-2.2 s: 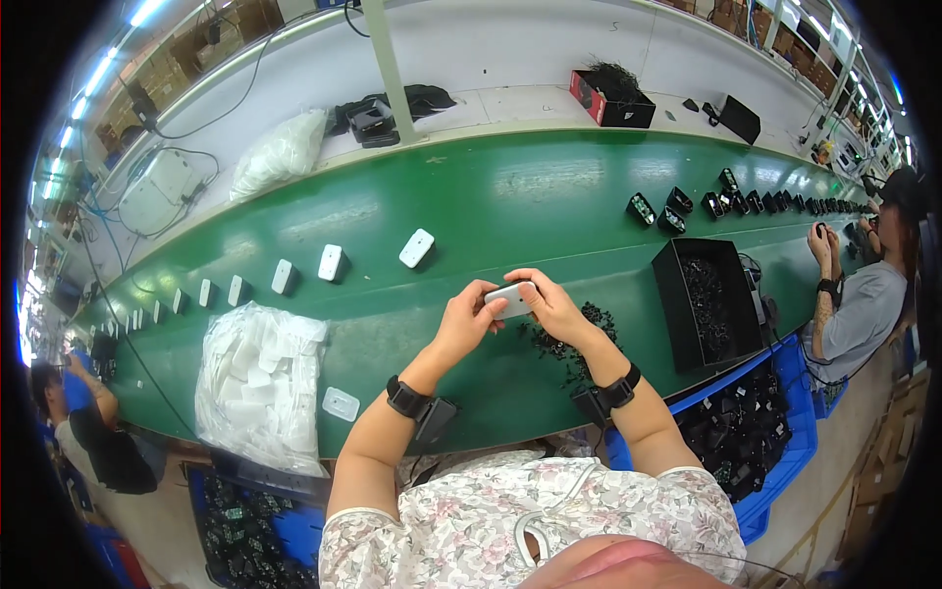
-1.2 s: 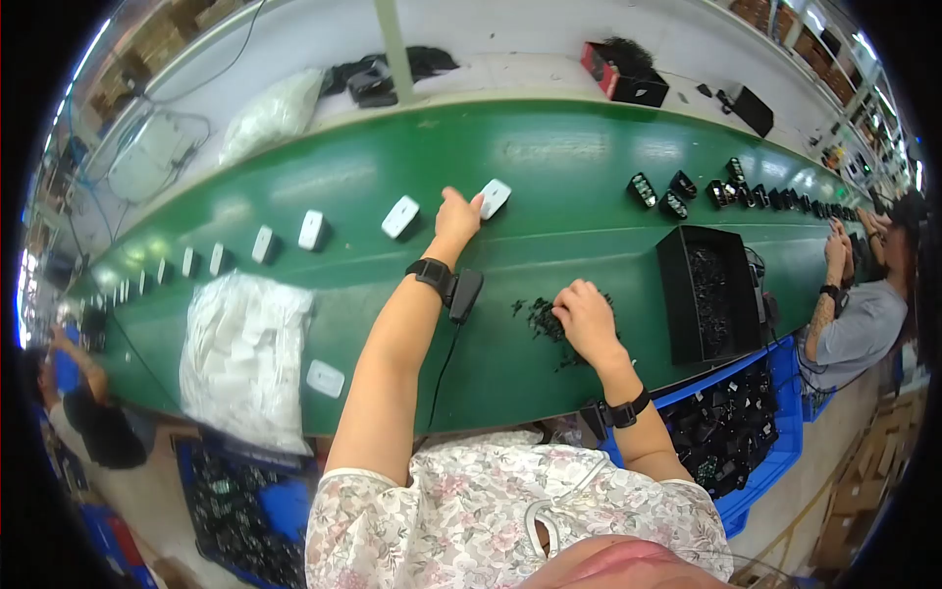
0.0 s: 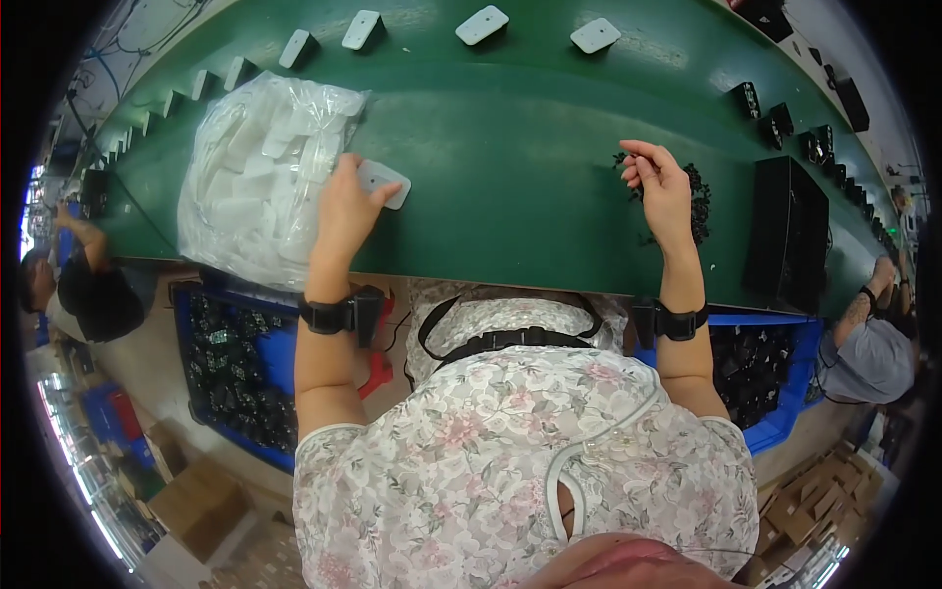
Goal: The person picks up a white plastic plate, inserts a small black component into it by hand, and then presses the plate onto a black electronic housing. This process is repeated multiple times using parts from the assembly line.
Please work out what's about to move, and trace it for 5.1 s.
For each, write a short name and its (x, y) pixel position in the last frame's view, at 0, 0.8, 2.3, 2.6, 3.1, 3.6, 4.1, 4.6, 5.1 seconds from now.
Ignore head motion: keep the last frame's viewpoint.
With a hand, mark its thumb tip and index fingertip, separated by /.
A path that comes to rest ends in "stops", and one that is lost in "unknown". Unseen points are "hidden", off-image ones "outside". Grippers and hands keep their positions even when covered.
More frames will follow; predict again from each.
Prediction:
white plastic plate: (384, 184) (564, 202) (579, 171) (575, 177) (589, 181) (528, 152) (563, 141) (556, 160) (588, 107)
black electronic housing: (745, 100) (745, 100) (745, 100) (745, 100) (745, 100) (721, 82) (651, 109) (560, 144) (552, 139)
small black component: hidden hidden (568, 182) (566, 183) (562, 186) (510, 152) (557, 151) hidden hidden
left hand: (389, 179)/(363, 161) (554, 192)/(559, 185) (561, 189)/(557, 174) (557, 184)/(548, 175) (559, 189)/(561, 167) (506, 134)/(500, 118) (533, 170)/(543, 127) (517, 158)/(537, 124) (515, 166)/(545, 136)
right hand: (637, 153)/(626, 147) (626, 156)/(612, 154) (580, 185)/(586, 186) (587, 181)/(599, 169) (576, 191)/(591, 183) (706, 76)/(731, 66) (653, 121)/(656, 91) (580, 157)/(571, 125) (573, 165)/(561, 135)

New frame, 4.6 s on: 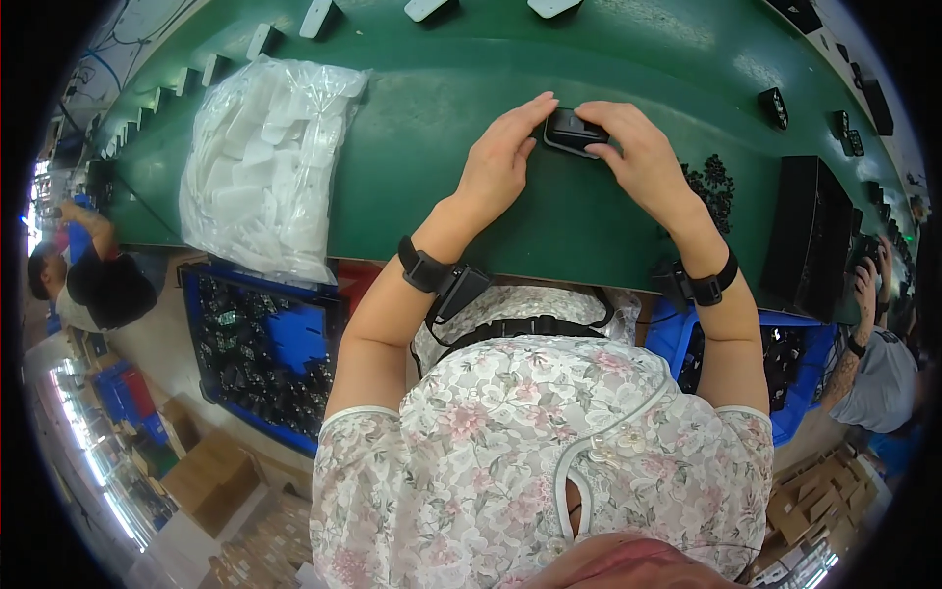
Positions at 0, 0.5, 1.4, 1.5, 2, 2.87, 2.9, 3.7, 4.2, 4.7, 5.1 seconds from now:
white plastic plate: (571, 149) (611, 87) (648, 29) (645, 28) (620, 19) stops
black electronic housing: (575, 131) (568, 130) (580, 62) (581, 56) (586, 29) stops
left hand: (530, 140)/(552, 105) (528, 148)/(560, 118) (630, 25)/(621, 35) (626, 27)/(613, 39) (565, 125)/(544, 111) (256, 161)/(252, 143) (254, 161)/(252, 145) (575, 169)/(579, 149) (579, 176)/(581, 159) (577, 177)/(572, 151) (575, 172)/(570, 153)
right hand: (597, 142)/(589, 108) (590, 150)/(578, 118) (741, 174)/(743, 162) (729, 182)/(733, 171) (713, 167)/(720, 166) (719, 170)/(722, 170) (717, 168)/(721, 168) (616, 158)/(609, 155) (605, 174)/(610, 170) (603, 174)/(612, 175) (597, 175)/(612, 173)

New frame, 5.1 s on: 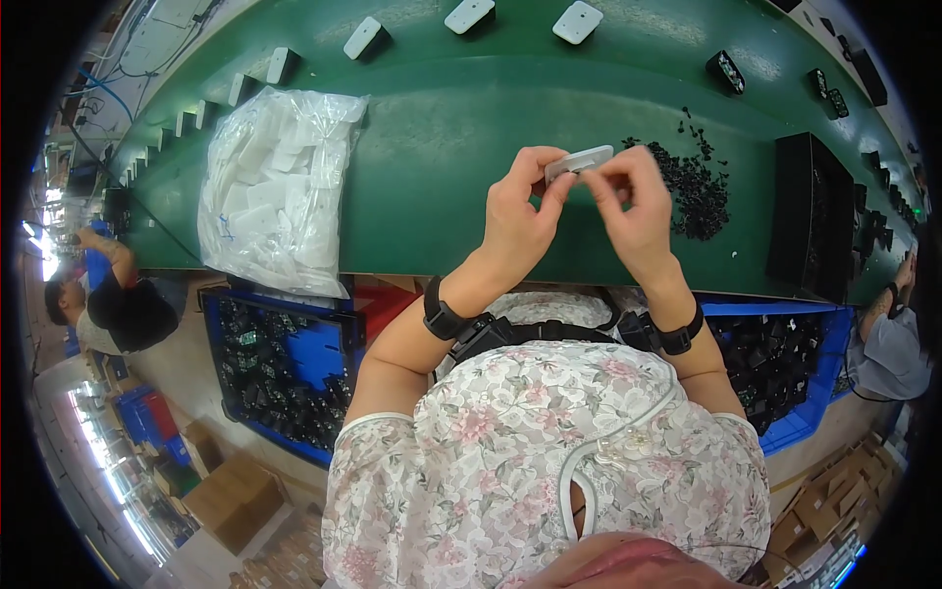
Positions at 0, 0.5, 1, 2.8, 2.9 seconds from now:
white plastic plate: (578, 162) (589, 179) (535, 144) hidden hidden
black electronic housing: (724, 72) (724, 72) (709, 61) (554, 129) (553, 128)
small black component: (570, 171) (542, 152) (521, 140) hidden hidden
left hand: (565, 176)/(558, 158) (571, 185)/(571, 166) (515, 119)/(519, 114) (505, 147)/(538, 118) (506, 146)/(538, 118)
right hand: (587, 177)/(601, 173) (586, 187)/(601, 174) (685, 64)/(708, 44) (578, 144)/(564, 115) (578, 144)/(565, 115)

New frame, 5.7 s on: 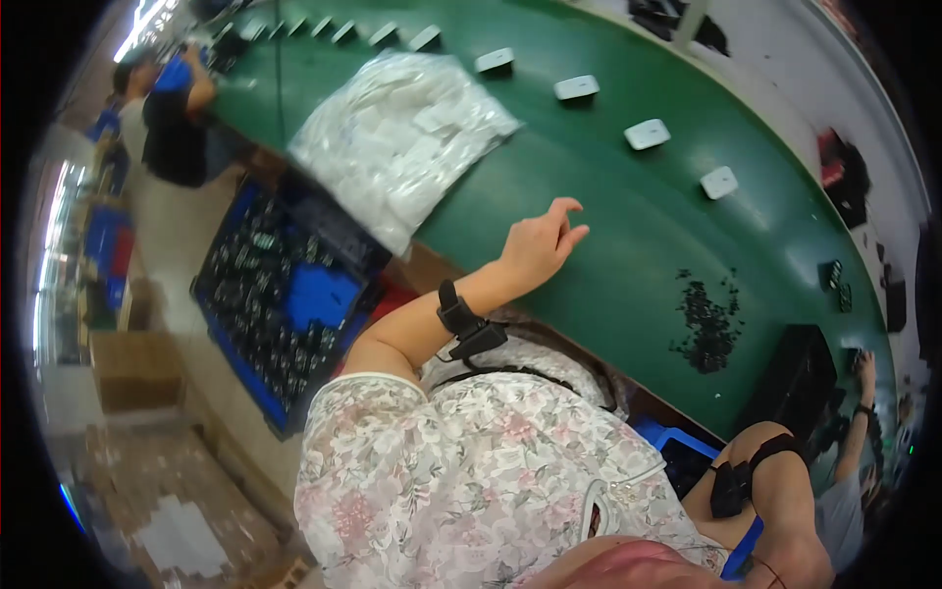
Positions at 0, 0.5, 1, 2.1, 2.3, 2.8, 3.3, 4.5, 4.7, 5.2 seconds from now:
white plastic plate: hidden hidden hidden hidden (574, 131) (575, 147) (588, 161) (688, 237) (692, 244) (700, 270)
left hand: (580, 230)/(572, 206) (402, 150)/(387, 119) (436, 146)/(413, 114) (524, 123)/(525, 112) (571, 159)/(574, 146) (562, 170)/(578, 148) (577, 158)/(582, 143) (678, 233)/(680, 224) (684, 243)/(688, 237) (698, 274)/(694, 263)

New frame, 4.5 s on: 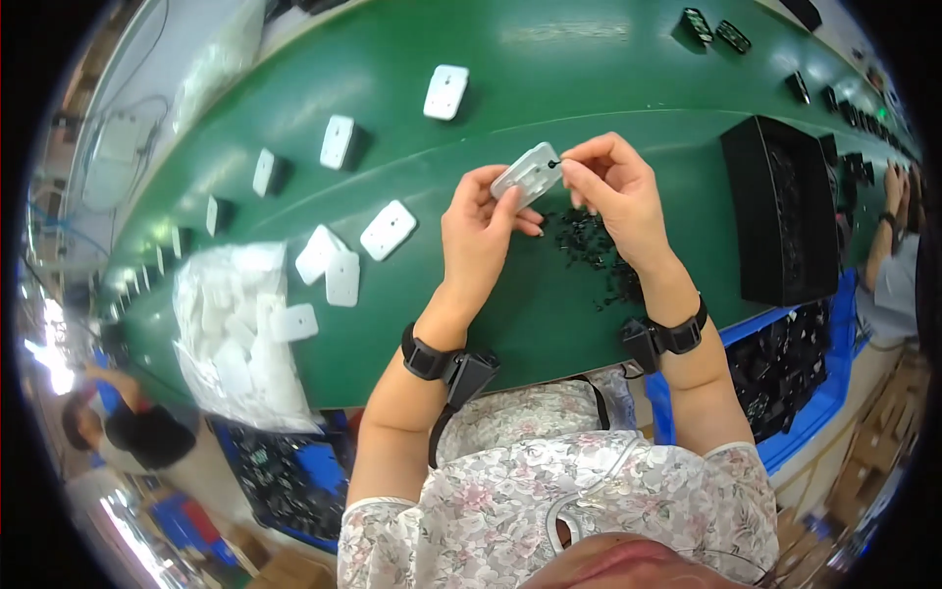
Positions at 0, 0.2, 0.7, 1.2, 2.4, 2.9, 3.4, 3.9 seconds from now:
white plastic plate: (527, 175) (535, 182) (568, 205) (540, 190) (539, 172) (531, 175) (502, 199) (510, 205)
small black component: (553, 163) (540, 177) (544, 174) (548, 171) hidden hidden hidden (503, 214)
left hand: (511, 184)/(507, 169) (525, 191)/(526, 176) (567, 215)/(557, 199) (529, 187)/(531, 183) (530, 192)/(527, 194) (525, 188)/(521, 186) (490, 204)/(489, 202) (493, 208)/(498, 201)
right hand: (569, 164)/(569, 161) (557, 180)/(559, 178) (580, 158)/(583, 155) (562, 177)/(566, 172) (550, 181)/(558, 185) (537, 190)/(547, 189) (524, 208)/(538, 200) (518, 217)/(518, 195)

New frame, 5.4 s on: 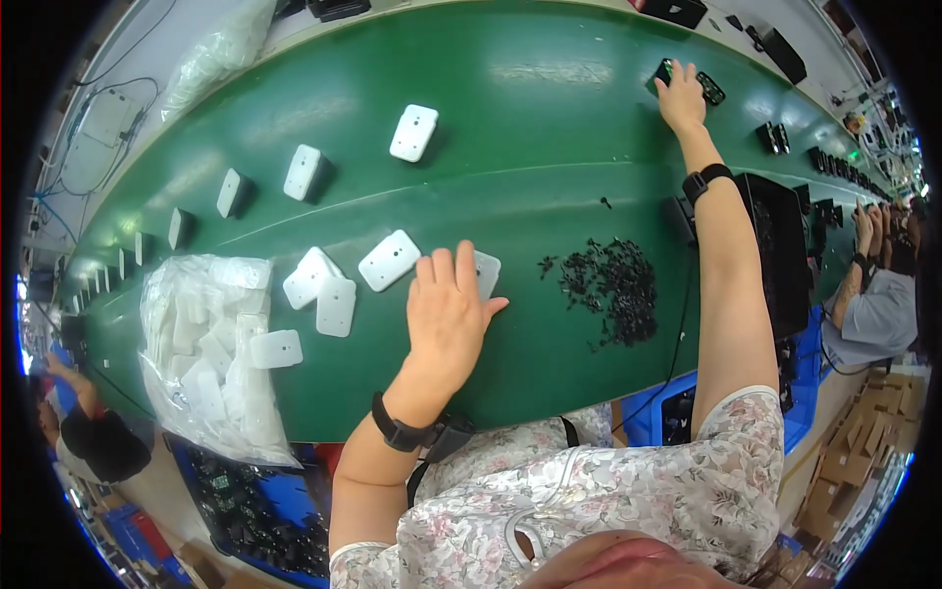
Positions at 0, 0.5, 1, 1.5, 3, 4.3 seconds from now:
white plastic plate: (480, 274) (495, 274) (490, 268) (479, 287) hidden (491, 99)
black electronic housing: (665, 75) (661, 82) (542, 190) (476, 277) (489, 270) (509, 115)
left hand: (496, 301)/(465, 242) (486, 304)/(486, 255) (476, 286)/(482, 238) (437, 281)/(449, 240) (471, 300)/(465, 259) (489, 100)/(480, 116)
right hand: (655, 75)/(671, 55) (654, 89)/(672, 64) (541, 207)/(537, 160) (504, 269)/(493, 229) (501, 269)/(489, 230) (594, 198)/(603, 194)

